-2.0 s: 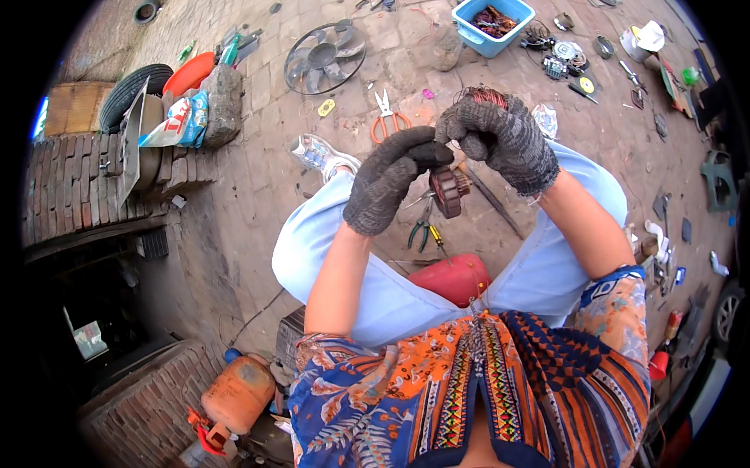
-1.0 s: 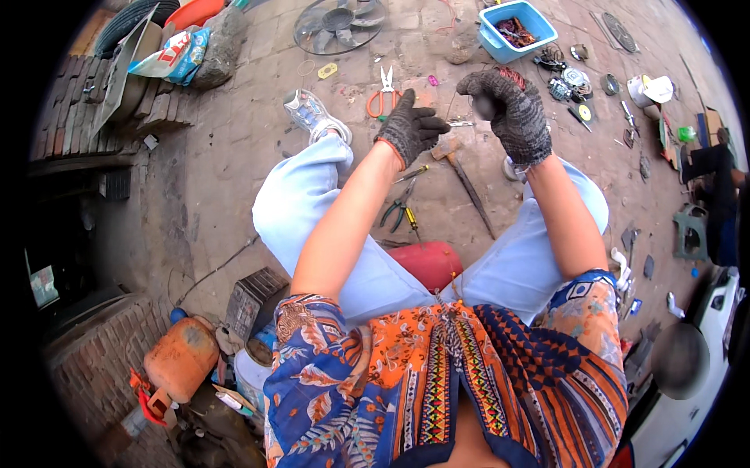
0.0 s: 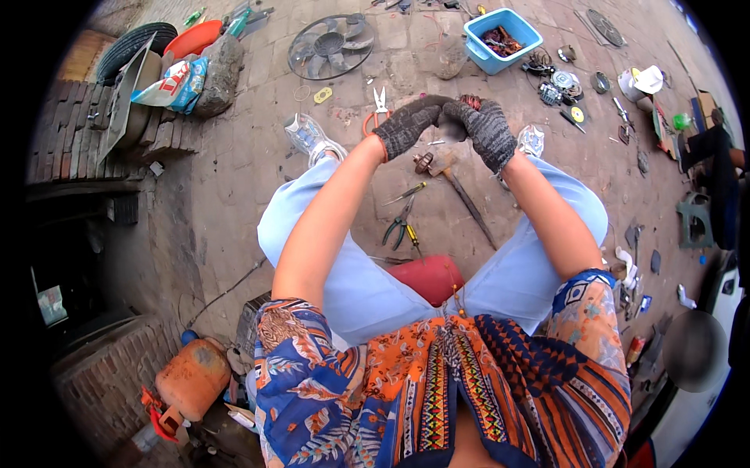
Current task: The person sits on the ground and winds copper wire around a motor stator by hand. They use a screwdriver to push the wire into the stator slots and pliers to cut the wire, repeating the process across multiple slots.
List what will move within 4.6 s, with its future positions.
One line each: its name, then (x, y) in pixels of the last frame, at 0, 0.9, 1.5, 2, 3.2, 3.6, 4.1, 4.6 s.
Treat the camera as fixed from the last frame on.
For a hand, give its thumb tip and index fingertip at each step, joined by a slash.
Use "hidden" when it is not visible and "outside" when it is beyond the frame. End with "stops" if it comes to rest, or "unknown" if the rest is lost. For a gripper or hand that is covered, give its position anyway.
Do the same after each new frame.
coil of copper wire: (471, 103) (482, 119) (464, 148) (522, 79) (539, 106) (524, 74) (485, 166) (535, 75)
left hand: (434, 114)/(445, 106) (419, 112)/(431, 101) (420, 122)/(431, 112) (454, 134)/(457, 136) (424, 101)/(426, 107) (448, 132)/(446, 134) (473, 125)/(476, 148) (438, 112)/(438, 109)
right hand: (446, 106)/(440, 116) (515, 70)/(448, 106) (475, 134)/(427, 151) (546, 56)/(522, 45) (594, 71)/(569, 60) (504, 80)/(488, 75) (492, 179)/(461, 172) (586, 63)/(510, 39)

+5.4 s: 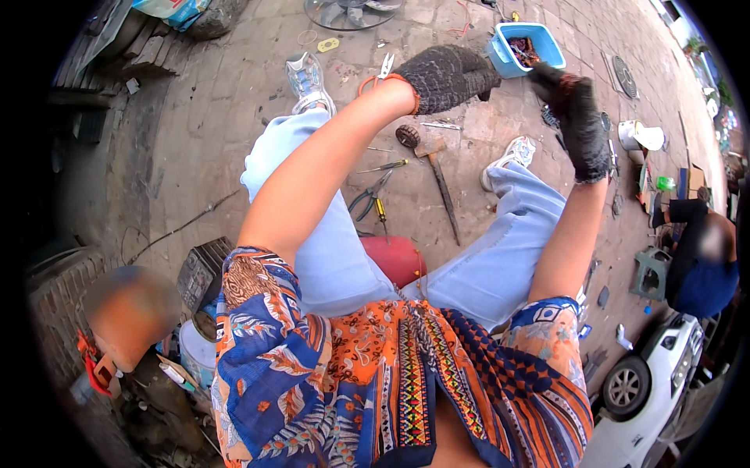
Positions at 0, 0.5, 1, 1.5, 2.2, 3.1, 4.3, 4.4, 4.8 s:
slotted motor core with copper windings: (408, 136) (408, 136) (408, 136) (433, 149) (455, 160) (487, 112) (486, 96) (486, 99) (465, 97)
coil of copper wire: (565, 89) (594, 95) (587, 105) (501, 147) (573, 109) (533, 98) (468, 177) (481, 171) (463, 188)
left hand: (489, 90)/(485, 88) (496, 107)/(496, 109) (519, 117)/(513, 137) (480, 129)/(497, 110) (461, 147)/(466, 144) (479, 140)/(471, 100) (484, 121)/(474, 87) (484, 127)/(482, 97) (453, 74)/(470, 89)
right hand: (585, 90)/(544, 71) (632, 110)/(590, 59) (673, 162)/(613, 107) (510, 144)/(476, 163) (593, 109)/(571, 69) (555, 108)/(543, 130) (452, 208)/(445, 205) (467, 201)/(455, 192) (444, 228)/(437, 221)

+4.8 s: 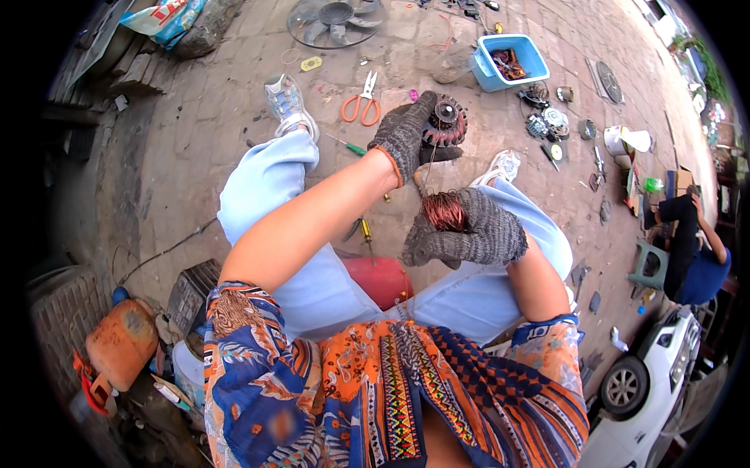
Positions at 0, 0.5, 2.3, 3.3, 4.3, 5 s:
slotted motor core with copper windings: (444, 122) (397, 75) (433, 84) (440, 110) (428, 109) (420, 104)
coil of copper wire: (444, 212) (422, 176) (474, 155) (530, 121) (523, 204) (405, 216)
left hand: (433, 95)/(451, 109) (389, 62)/(399, 58) (410, 58)/(435, 66) (436, 77)/(449, 100) (409, 69)/(437, 94) (395, 65)/(435, 83)
right hand: (426, 252)/(419, 245) (399, 192)/(399, 203) (447, 174)/(436, 183) (552, 139)/(525, 153) (491, 257)/(473, 229) (396, 251)/(412, 235)

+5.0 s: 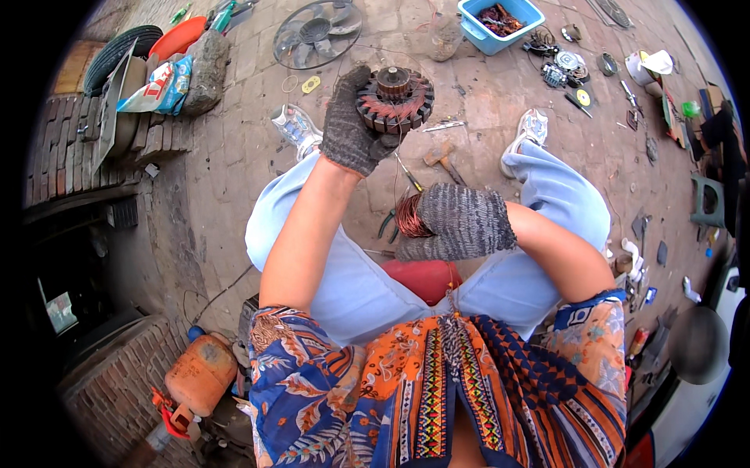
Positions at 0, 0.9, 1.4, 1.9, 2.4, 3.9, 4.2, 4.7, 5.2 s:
slotted motor core with copper windings: (395, 99) (397, 94) (368, 83) (388, 87) (397, 88) (423, 84) (424, 92) (419, 99) (414, 102)
coil of copper wire: (410, 216) (423, 224) (447, 175) (440, 189) (446, 179) (498, 77) (499, 76) (497, 82) (502, 87)
left hand: (354, 73)/(402, 73) (356, 69)/(393, 72) (329, 70)/(375, 58) (354, 69)/(394, 68) (367, 72)/(402, 72) (446, 115)/(392, 54) (446, 126)/(393, 59) (447, 131)/(394, 68) (446, 139)/(408, 78)
right hand: (405, 255)/(425, 233) (421, 264)/(436, 252) (430, 221)/(438, 215) (442, 244)/(430, 234) (436, 224)/(433, 220) (469, 88)/(452, 76) (478, 98)/(452, 77) (467, 89)/(456, 93) (448, 101)/(442, 82)

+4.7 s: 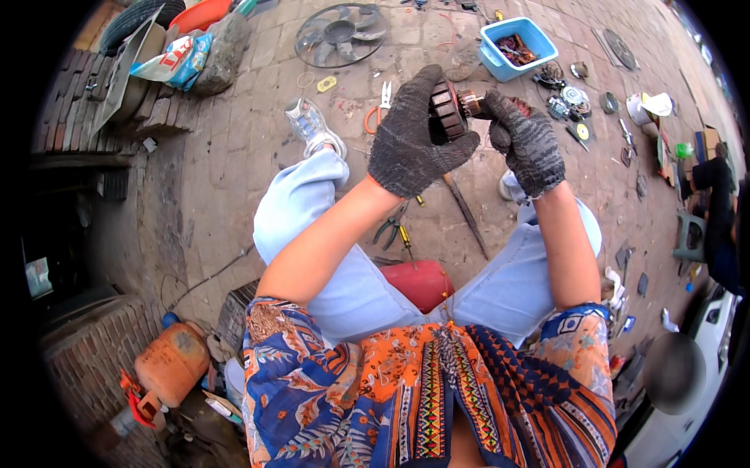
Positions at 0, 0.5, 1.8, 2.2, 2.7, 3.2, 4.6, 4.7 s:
slotted motor core with copper windings: (450, 111) (454, 113) (412, 127) (345, 130) (353, 170) (368, 221) (384, 227) (385, 225)
coil of copper wire: (520, 108) (532, 113) (487, 93) (441, 142) (431, 212) (427, 232) hidden hidden
left hand: (474, 144)/(434, 79) (475, 151)/(455, 90) (372, 82)/(408, 95) (299, 99)/(352, 98) (323, 147)/(343, 152) (357, 193)/(369, 204) (378, 210)/(385, 211) (379, 210)/(387, 211)
right hand: (493, 110)/(481, 112) (486, 117)/(479, 99) (453, 101)/(438, 99) (422, 151)/(420, 165) (435, 185)/(427, 186) (412, 222)/(418, 234) (415, 256)/(430, 257) (413, 264)/(428, 262)

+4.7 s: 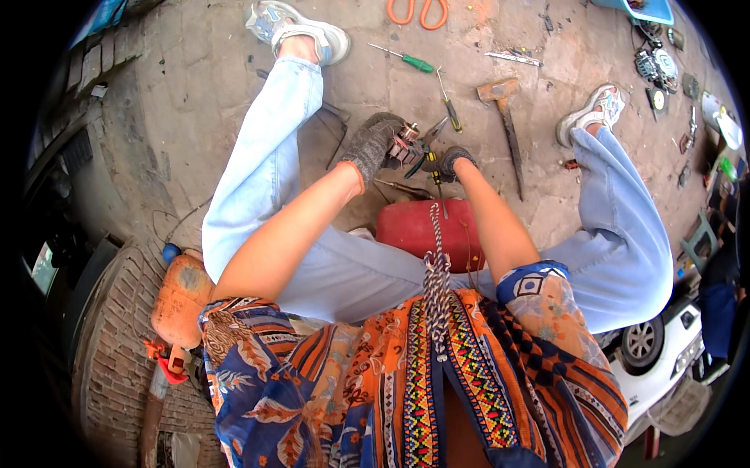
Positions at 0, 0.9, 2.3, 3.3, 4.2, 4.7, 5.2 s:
slotted motor core with copper windings: (402, 145) (408, 126) (564, 416) (430, 434) (460, 371) (582, 301) (486, 198)
coil of copper wire: hidden hidden hidden outside (574, 467) outside (453, 366)
bent screwdriver with black and yellow handle: (448, 103) (452, 95) hidden outside hidden hidden hidden
left hand: (394, 125)/(406, 125) (403, 106)/(412, 103) unknown
right hand: (429, 172)/(445, 170) (451, 111)/(460, 109) unknown

